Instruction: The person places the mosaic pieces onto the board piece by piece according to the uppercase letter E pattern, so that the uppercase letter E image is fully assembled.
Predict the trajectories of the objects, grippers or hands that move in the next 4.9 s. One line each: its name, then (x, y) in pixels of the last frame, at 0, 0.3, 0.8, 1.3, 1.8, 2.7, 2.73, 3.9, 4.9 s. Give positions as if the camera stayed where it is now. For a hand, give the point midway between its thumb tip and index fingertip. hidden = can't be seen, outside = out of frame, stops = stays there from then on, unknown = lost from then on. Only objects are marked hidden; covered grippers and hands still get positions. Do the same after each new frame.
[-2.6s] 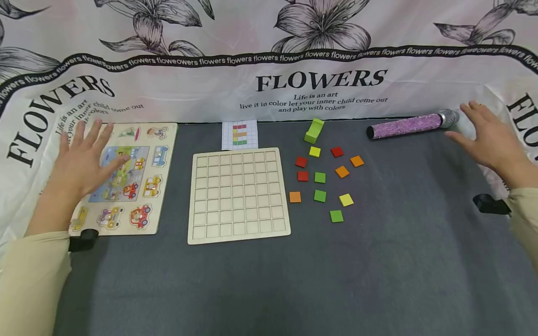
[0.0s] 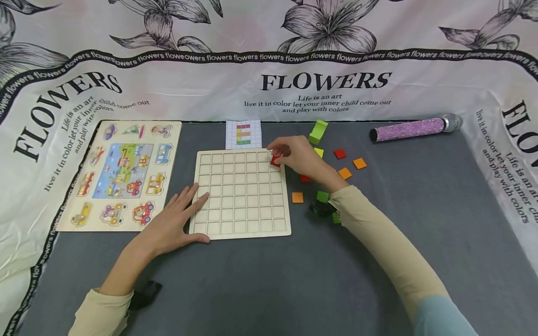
red square tile: (276, 161) (246, 164) (228, 166) stops
red square tile: (305, 178) (305, 178) (305, 178) (305, 178) (305, 178) (305, 176) (305, 176) (244, 164) (240, 168)
right hand: (276, 157) (247, 159) (229, 162) (229, 165) (264, 165) (305, 177) (305, 176) (245, 160) (241, 165)

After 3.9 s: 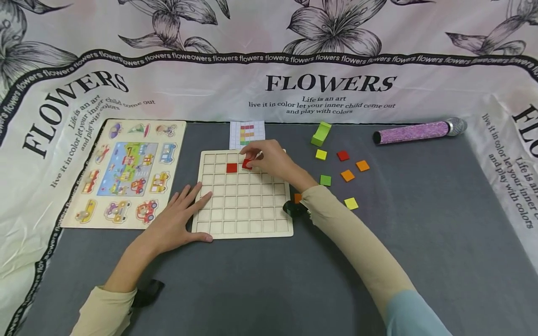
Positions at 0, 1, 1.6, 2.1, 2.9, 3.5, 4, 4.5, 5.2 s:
red square tile: (343, 156) (343, 156) (343, 156) (343, 154) (317, 157) (259, 162) (255, 166) stops
right hand: (249, 160) (244, 165) (294, 158) (346, 152) (321, 152) (265, 158) (259, 163) (270, 158) (331, 149)

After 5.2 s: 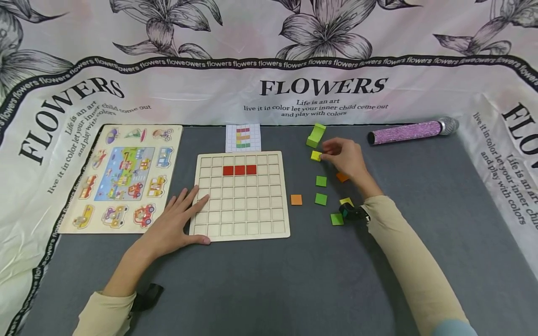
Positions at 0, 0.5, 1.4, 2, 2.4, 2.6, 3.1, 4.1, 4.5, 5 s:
yellow square tile: (316, 156) (318, 157) (264, 170) (229, 178) stops
right hand: (326, 151) (323, 154) (271, 163) (234, 173) (232, 176) (232, 176) (233, 177) (291, 191) (295, 200) (298, 194)

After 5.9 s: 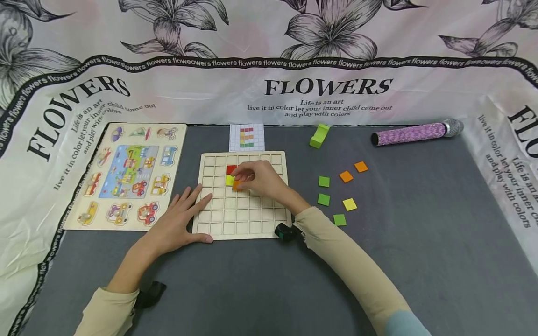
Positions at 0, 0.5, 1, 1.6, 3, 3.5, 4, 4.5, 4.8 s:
orange square tile: (346, 176) (346, 176) (346, 176) (346, 176) (346, 176) (307, 178) (253, 183) (243, 189) (242, 190)
right hand: (240, 182) (233, 185) (232, 189) (267, 174) (346, 175) (309, 173) (256, 179) (245, 186) (244, 188)

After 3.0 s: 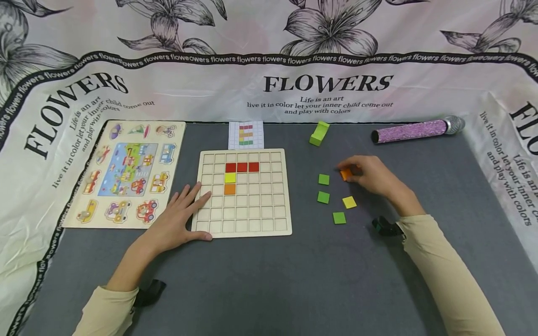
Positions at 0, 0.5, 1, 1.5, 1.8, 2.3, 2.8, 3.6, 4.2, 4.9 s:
orange square tile: (346, 174) (307, 176) (252, 181) (242, 187) stops
orange square tile: (361, 164) (361, 164) (361, 164) (361, 164) (361, 164) (361, 164) (361, 164) (361, 164) (314, 168) (255, 184)
right hand: (346, 173) (309, 171) (255, 177) (244, 184) (243, 186) (257, 177) (342, 159) (360, 163) (316, 165) (257, 180)

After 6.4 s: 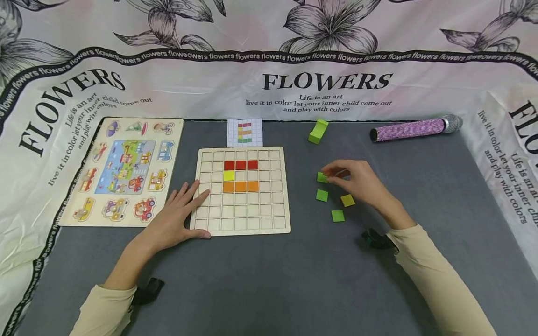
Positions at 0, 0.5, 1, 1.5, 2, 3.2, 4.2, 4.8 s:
yellow square tile: (347, 200) (347, 199) (346, 199) (295, 193) (233, 199) (228, 199) stops
right hand: (328, 177) (346, 197) (345, 195) (296, 189) (234, 196) (228, 196) (323, 173) (323, 175)

